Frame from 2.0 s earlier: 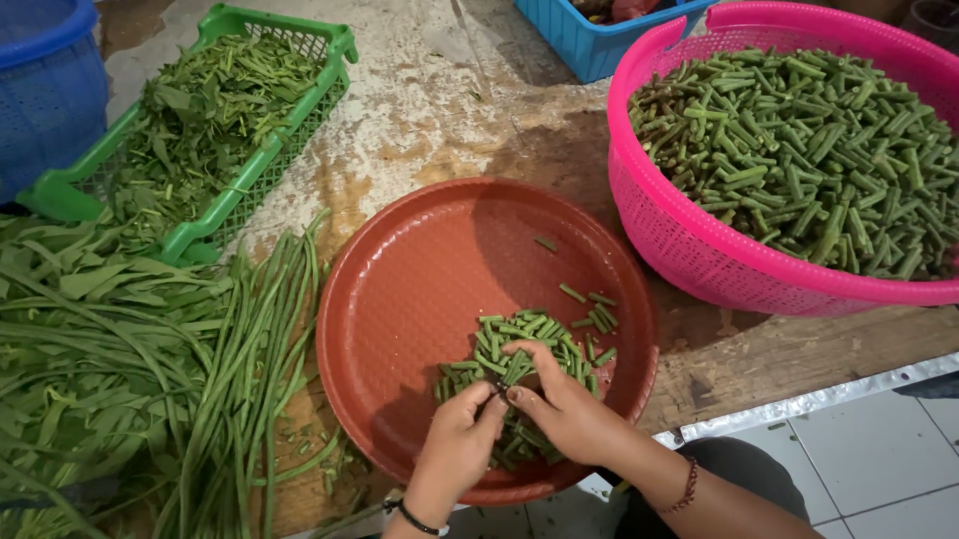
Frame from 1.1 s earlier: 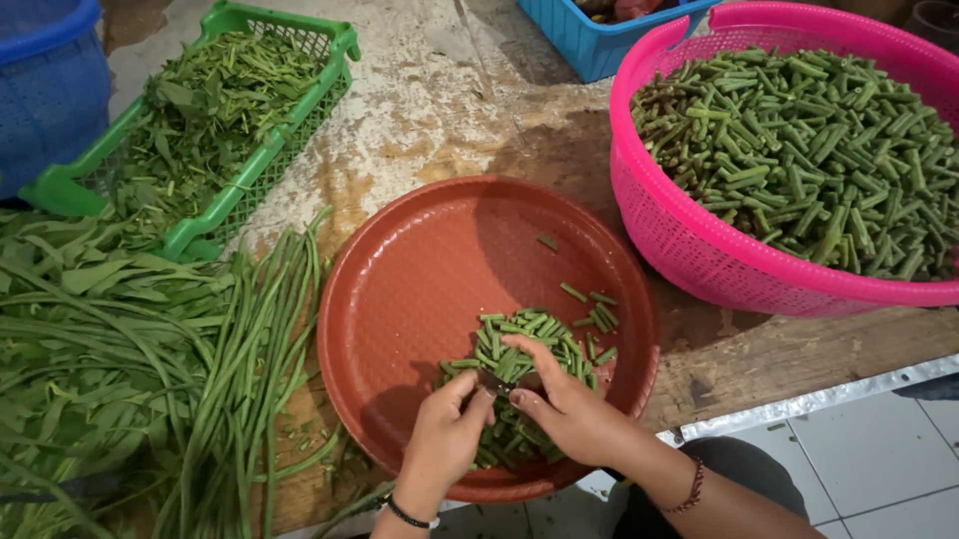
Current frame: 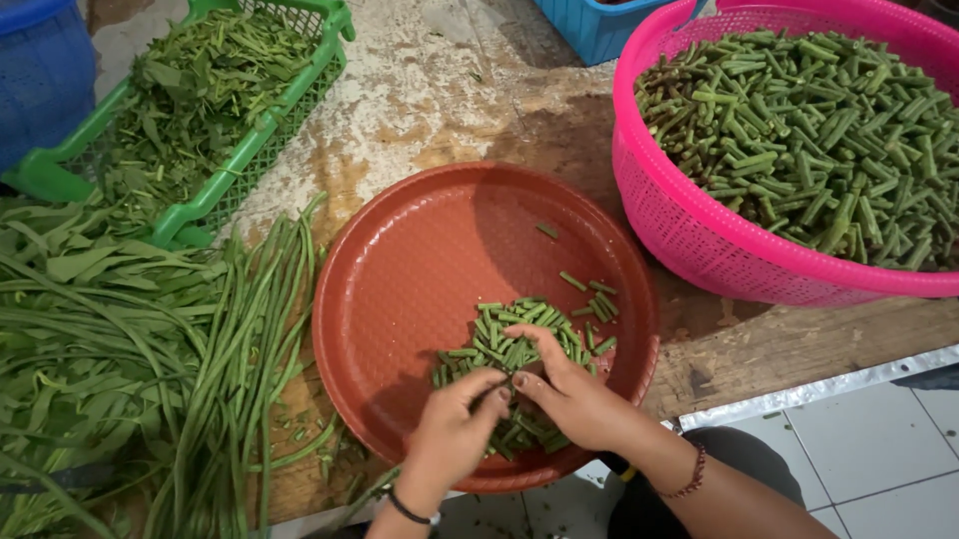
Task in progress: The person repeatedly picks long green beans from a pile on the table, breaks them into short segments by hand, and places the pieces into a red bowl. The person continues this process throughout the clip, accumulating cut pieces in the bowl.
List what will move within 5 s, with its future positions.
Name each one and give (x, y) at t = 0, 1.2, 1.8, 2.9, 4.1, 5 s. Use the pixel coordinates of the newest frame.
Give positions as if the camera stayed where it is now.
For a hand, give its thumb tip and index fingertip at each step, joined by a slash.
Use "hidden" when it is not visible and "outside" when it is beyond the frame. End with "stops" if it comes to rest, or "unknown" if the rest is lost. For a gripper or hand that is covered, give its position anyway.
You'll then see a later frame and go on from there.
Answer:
long green bean: (444, 428) (450, 425) (448, 419) (458, 410) (464, 400) (482, 396)
left hand: (498, 387)/(502, 387) (499, 389)/(503, 393) (487, 377)/(495, 385) (481, 382)/(473, 333) (484, 378)/(487, 360) (499, 384)/(498, 403)
right hand: (518, 381)/(505, 334) (519, 377)/(508, 326) (516, 385)/(499, 323) (517, 392)/(497, 354) (520, 387)/(499, 360) (514, 378)/(504, 348)

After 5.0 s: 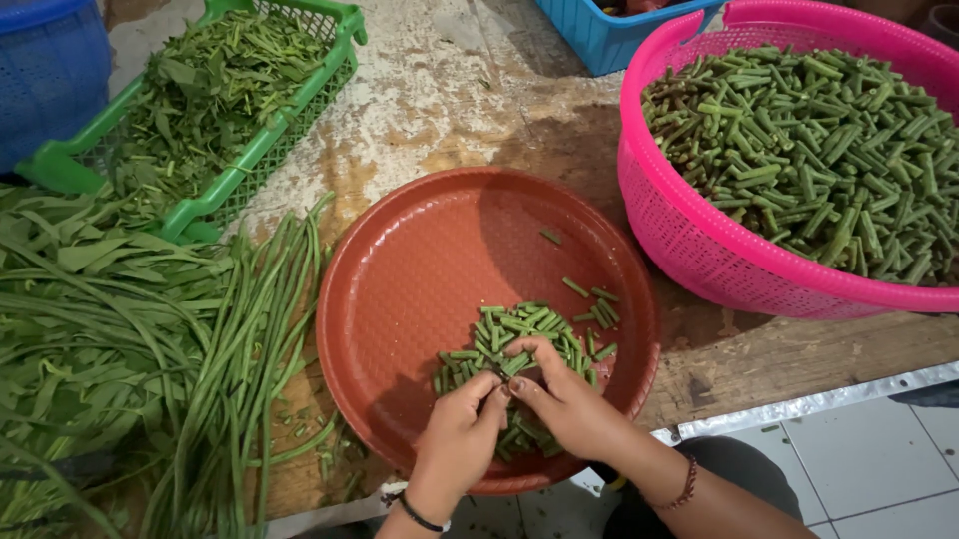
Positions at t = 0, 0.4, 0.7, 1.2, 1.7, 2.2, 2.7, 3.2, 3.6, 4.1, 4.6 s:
long green bean: (482, 398) (481, 387) (476, 389) (481, 384) (499, 381) (487, 378) (488, 382) (518, 370) (500, 377) (497, 381) (499, 372)
left hand: (500, 387)/(498, 406) (488, 386)/(495, 378) (492, 379)/(500, 390) (493, 386)/(500, 389) (505, 390)/(499, 408) (484, 387)/(492, 350) (494, 378)/(511, 386) (504, 395)/(505, 391) (488, 391)/(503, 374) stops
right hand: (515, 382)/(506, 351) (515, 394)/(493, 360) (521, 390)/(503, 334) (518, 394)/(505, 336) (514, 381)/(510, 349) (519, 385)/(496, 363) (518, 383)/(509, 334) (519, 372)/(520, 343) (521, 388)/(507, 362) (524, 380)/(507, 332) (532, 372)/(523, 340)

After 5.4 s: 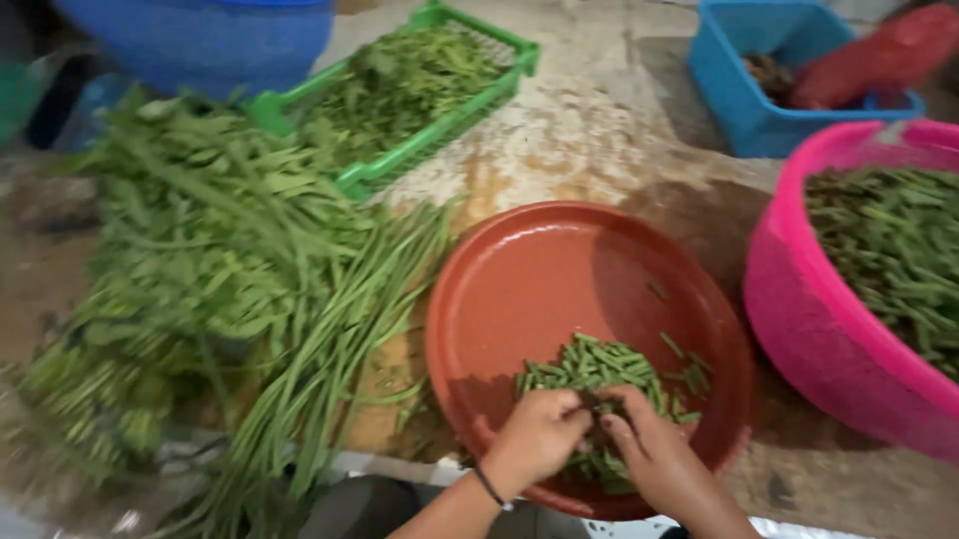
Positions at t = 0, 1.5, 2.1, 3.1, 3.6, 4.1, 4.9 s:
knife with black and yellow handle: (629, 457) (644, 421) (672, 432) outside (585, 538) (594, 506) outside
long green bean: hidden (324, 340) (521, 399) (508, 499) (452, 446) (419, 505) (373, 433)
left hand: (583, 413)/(590, 422) (333, 323)/(327, 316) (489, 423)/(487, 399) (519, 457)/(517, 410) (503, 399)/(506, 389) (538, 417)/(539, 395) (398, 362)/(401, 341)
right hand: (610, 424)/(600, 394) (593, 392)/(594, 345) (640, 362)/(626, 350) outside outside/(477, 505) (564, 437)/(549, 384) (517, 473)/(490, 430)

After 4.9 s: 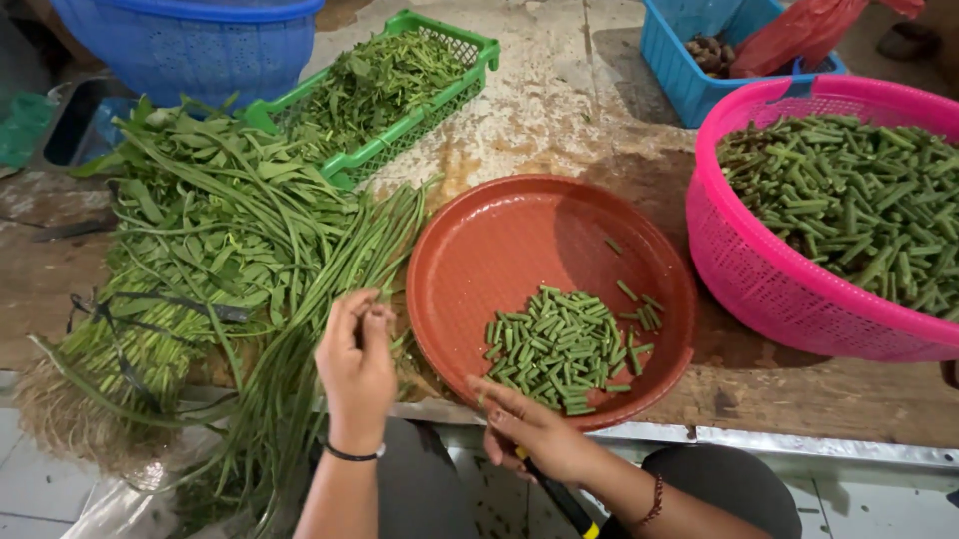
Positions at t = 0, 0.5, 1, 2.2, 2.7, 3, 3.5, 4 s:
knife with black and yellow handle: (548, 482) (580, 416) (587, 398) (583, 424) (577, 413) stops
long green bean: (360, 374) (423, 404) (441, 387) (442, 395) (443, 384) (449, 383) (450, 384) (438, 386)
left hand: (378, 313)/(380, 296) (537, 321)/(541, 296) (532, 351)/(537, 345) (532, 357)/(535, 331) (528, 353)/(527, 345) (535, 359)/(534, 350) (536, 359)/(537, 342) (522, 355)/(523, 347)
right hand: (493, 412)/(470, 382) (563, 360)/(546, 315) (562, 366)/(576, 302) (554, 388)/(544, 344) (552, 378)/(566, 314) (556, 372)/(557, 329) stops

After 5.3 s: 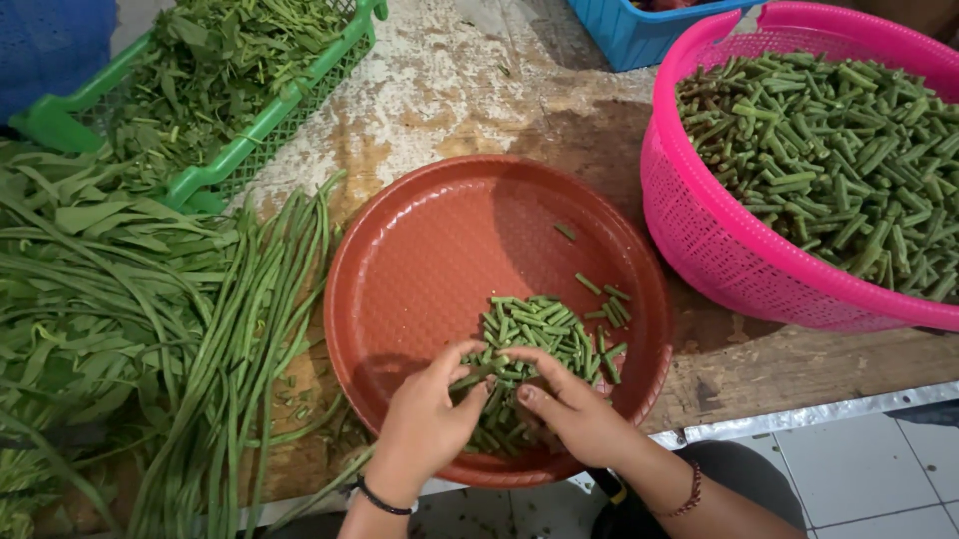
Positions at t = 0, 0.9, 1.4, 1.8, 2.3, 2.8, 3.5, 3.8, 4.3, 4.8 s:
long green bean: (387, 443) (397, 442) (397, 447) (405, 443) (404, 449) (402, 446) (406, 452) (400, 441) stops
left hand: (481, 386)/(476, 346) (492, 380)/(482, 353) (491, 373)/(490, 357) (497, 373)/(493, 355) (494, 377)/(484, 356) (492, 378)/(487, 364) (497, 387)/(478, 328) (495, 380)/(489, 356) (495, 376)/(491, 358) (498, 383)/(482, 340)
right hand: (525, 393)/(507, 360) (528, 393)/(516, 339) (541, 376)/(525, 331) (529, 385)/(522, 341) (520, 394)/(500, 357) (525, 399)/(519, 332) (522, 399)/(498, 364) (536, 372)/(513, 344) (525, 394)/(515, 337) (520, 394)/(498, 363)

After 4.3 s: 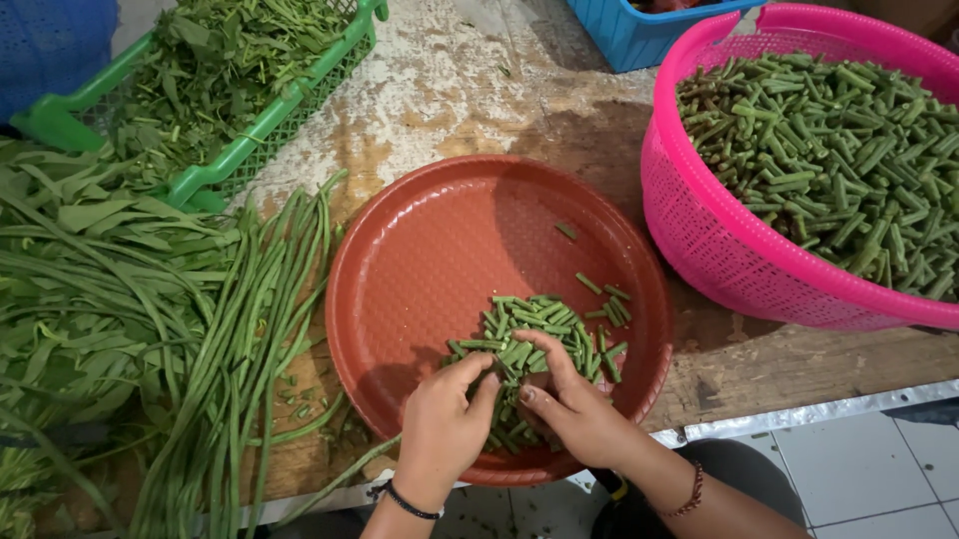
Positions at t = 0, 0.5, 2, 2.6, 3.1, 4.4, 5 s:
left hand: (495, 375)/(491, 357) (499, 382)/(483, 339) (490, 376)/(490, 348) (497, 375)/(493, 368) (494, 382)/(480, 331) (490, 375)/(487, 361) (509, 378)/(505, 357)
right hand: (525, 393)/(515, 336) (520, 393)/(498, 362) (540, 371)/(525, 344) (527, 393)/(520, 336) (520, 394)/(498, 364) (529, 372)/(510, 341) (524, 372)/(519, 332)

